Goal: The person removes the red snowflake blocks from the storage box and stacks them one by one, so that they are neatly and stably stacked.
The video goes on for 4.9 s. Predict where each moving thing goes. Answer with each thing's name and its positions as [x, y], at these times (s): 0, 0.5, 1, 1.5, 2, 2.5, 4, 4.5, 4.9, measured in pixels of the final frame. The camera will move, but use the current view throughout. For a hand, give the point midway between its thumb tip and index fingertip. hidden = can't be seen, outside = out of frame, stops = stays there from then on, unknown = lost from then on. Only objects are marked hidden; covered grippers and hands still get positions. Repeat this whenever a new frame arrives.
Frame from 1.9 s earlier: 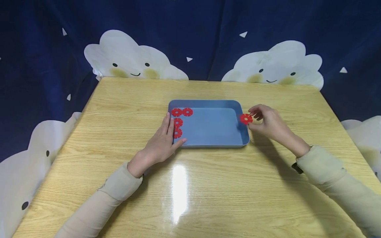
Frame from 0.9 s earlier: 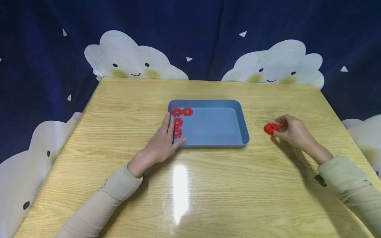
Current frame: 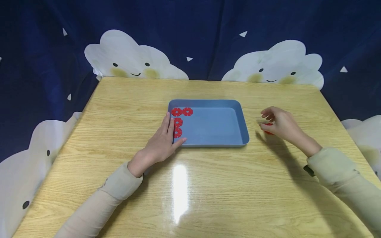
red snowflake block: [188, 112] [188, 112] [188, 112] [188, 112] [187, 113] [189, 114] [238, 115] [266, 123] [271, 127]
right hand: [262, 119] [228, 108] [201, 107] [191, 112] [189, 113] [191, 113] [243, 114] [269, 124] [275, 128]

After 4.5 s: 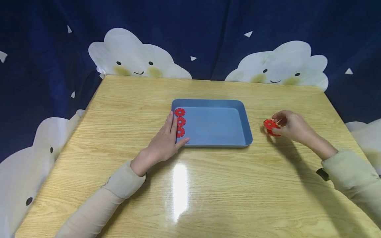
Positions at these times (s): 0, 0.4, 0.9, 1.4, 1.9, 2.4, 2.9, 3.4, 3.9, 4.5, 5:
red snowflake block: [180, 132] [180, 132] [180, 132] [180, 132] [180, 132] [180, 132] [180, 132] [180, 133] [185, 129] [228, 119] [266, 122]
right hand: [273, 125] [279, 129] [279, 129] [259, 122] [212, 126] [188, 130] [182, 132] [182, 132] [190, 126] [235, 118] [272, 122]

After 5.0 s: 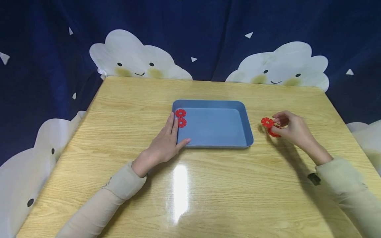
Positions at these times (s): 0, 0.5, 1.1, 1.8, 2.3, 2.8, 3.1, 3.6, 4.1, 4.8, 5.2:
red snowflake block: [267, 122] [275, 129] [276, 130] [276, 130] [276, 130] [276, 130] [276, 130] [276, 130] [276, 130] [276, 130] hidden
red snowflake block: [182, 123] [182, 123] [182, 123] [182, 123] [182, 123] [181, 123] [181, 123] [181, 122] [183, 123] [217, 119] [249, 122]
right hand: [273, 123] [284, 130] [276, 125] [205, 117] [186, 123] [183, 123] [184, 123] [184, 123] [185, 122] [223, 118] [255, 121]

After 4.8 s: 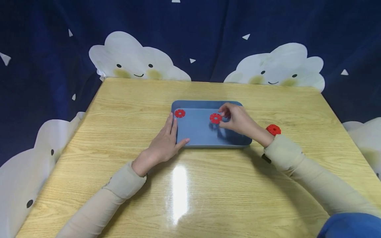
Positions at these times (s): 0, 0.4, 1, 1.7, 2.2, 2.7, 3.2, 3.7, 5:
red snowflake block: [215, 118] [247, 121] [274, 127] [274, 129] [274, 128] [274, 128] [274, 128] [274, 128] hidden
red snowflake block: [180, 114] [180, 114] [180, 114] [180, 114] [180, 114] [180, 114] [180, 114] [180, 114] [197, 109]
right hand: [221, 118] [253, 121] [279, 128] [280, 130] [267, 121] [223, 109] [198, 109] [184, 114] [200, 108]

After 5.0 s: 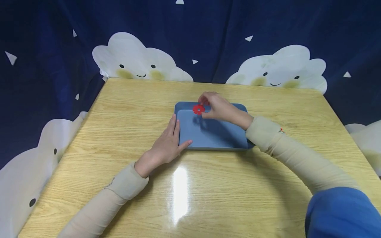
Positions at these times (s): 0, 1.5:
red snowflake block: [199, 110] [277, 130]
right hand: [202, 109] [282, 130]

